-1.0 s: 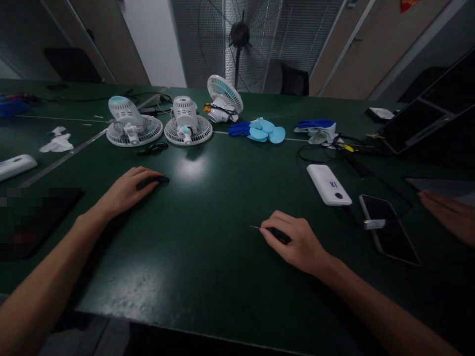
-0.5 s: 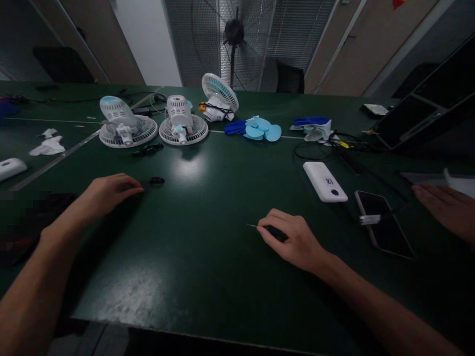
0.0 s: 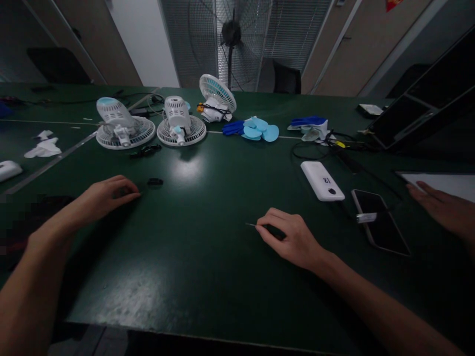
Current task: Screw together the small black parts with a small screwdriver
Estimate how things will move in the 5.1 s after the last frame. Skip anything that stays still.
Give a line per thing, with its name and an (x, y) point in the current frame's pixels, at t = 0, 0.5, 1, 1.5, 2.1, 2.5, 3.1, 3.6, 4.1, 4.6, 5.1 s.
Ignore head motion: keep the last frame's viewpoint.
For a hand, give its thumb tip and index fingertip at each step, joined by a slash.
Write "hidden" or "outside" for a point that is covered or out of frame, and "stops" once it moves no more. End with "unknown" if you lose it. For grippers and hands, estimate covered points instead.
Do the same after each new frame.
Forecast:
left hand: (138, 198)/(137, 194) (136, 183)/(140, 173) (144, 175)/(145, 167) (145, 174)/(144, 167) (141, 172)/(141, 165) (144, 174)/(138, 165) (153, 181)/(156, 175) stops

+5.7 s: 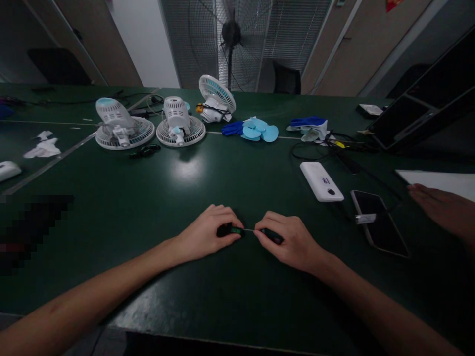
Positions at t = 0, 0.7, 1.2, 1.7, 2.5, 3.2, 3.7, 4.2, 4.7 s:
small black plastic housing: (236, 231) (235, 234) (235, 233) (224, 228) (133, 179) stops
left hand: (239, 237)/(241, 230) (241, 241)/(241, 235) (241, 241)/(240, 236) (223, 233)/(230, 227) (135, 185)/(136, 177) (119, 178)/(123, 172) (128, 177)/(131, 175) (136, 180)/(138, 174) (138, 181)/(138, 170)

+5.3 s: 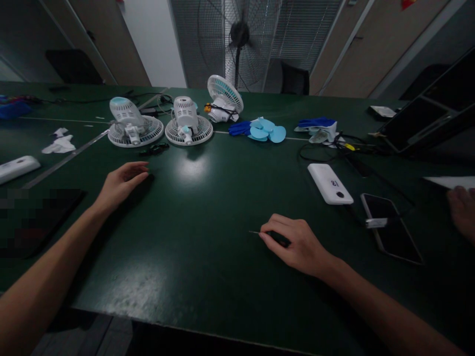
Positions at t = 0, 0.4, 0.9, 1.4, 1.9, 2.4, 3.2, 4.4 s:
small black plastic housing: (148, 176) (190, 194) (239, 229) (241, 231) (231, 228) (147, 172) stops
left hand: (151, 176)/(148, 165) (193, 197)/(196, 187) (242, 237)/(255, 218) (242, 241)/(257, 216) (228, 235)/(243, 219) (152, 178)/(154, 168) (143, 183)/(138, 180) (142, 172)/(141, 167)

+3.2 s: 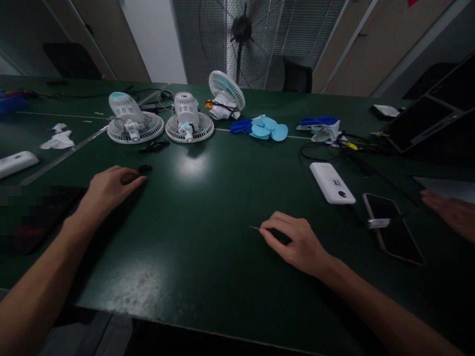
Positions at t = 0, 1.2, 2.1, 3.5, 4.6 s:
small black plastic housing: (145, 168) (145, 168) (145, 168) (153, 171) (242, 228)
tiny green circuit board: hidden hidden hidden (154, 167) (245, 227)
left hand: (143, 181)/(138, 178) (141, 169)/(141, 164) (143, 174)/(144, 169) (154, 175)/(155, 169) (245, 235)/(249, 229)

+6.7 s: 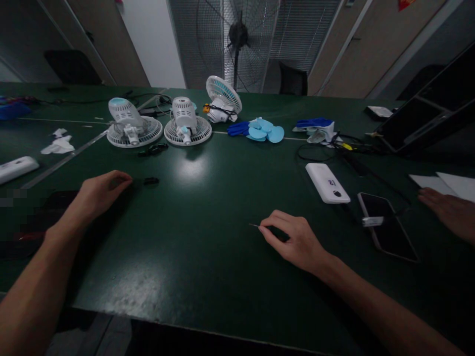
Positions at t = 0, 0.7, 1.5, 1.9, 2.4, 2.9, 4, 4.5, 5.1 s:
small black plastic housing: (151, 180) (151, 180) (166, 187) (158, 178) (154, 177) (154, 177) (154, 177) (154, 177) (210, 209)
tiny green circuit board: hidden (154, 177) (169, 184) (199, 192) hidden hidden hidden hidden (212, 208)
left hand: (135, 184)/(129, 182) (155, 182)/(151, 178) (168, 191)/(168, 184) (162, 183)/(164, 177) (192, 199)/(204, 195) (148, 174)/(148, 167) (153, 179)/(152, 172) (154, 179)/(154, 174) (210, 212)/(213, 207)

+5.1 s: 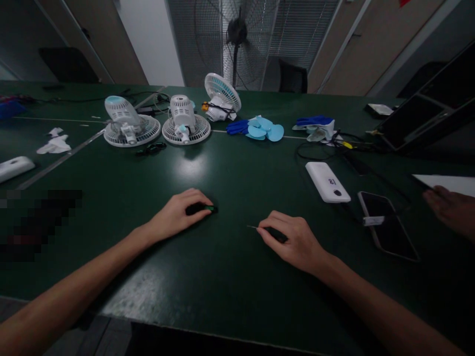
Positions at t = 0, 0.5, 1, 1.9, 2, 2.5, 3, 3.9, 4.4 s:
small black screwdriver: (273, 232) (270, 240) (268, 234) (264, 236) (268, 235) (271, 238) stops
small black plastic housing: (209, 209) (235, 231) (236, 232) (236, 233) (237, 233) (237, 235) (219, 225) (155, 181) (155, 181)
tiny green circuit board: (212, 208) (238, 231) (238, 232) (235, 232) (236, 231) hidden hidden hidden (142, 177)
left hand: (209, 212)/(212, 207) (238, 238)/(242, 232) (239, 241)/(243, 234) (238, 241)/(241, 235) (238, 242)/(242, 235) (235, 241)/(231, 232) (214, 229)/(225, 223) (140, 190)/(139, 189) (141, 181)/(137, 176)

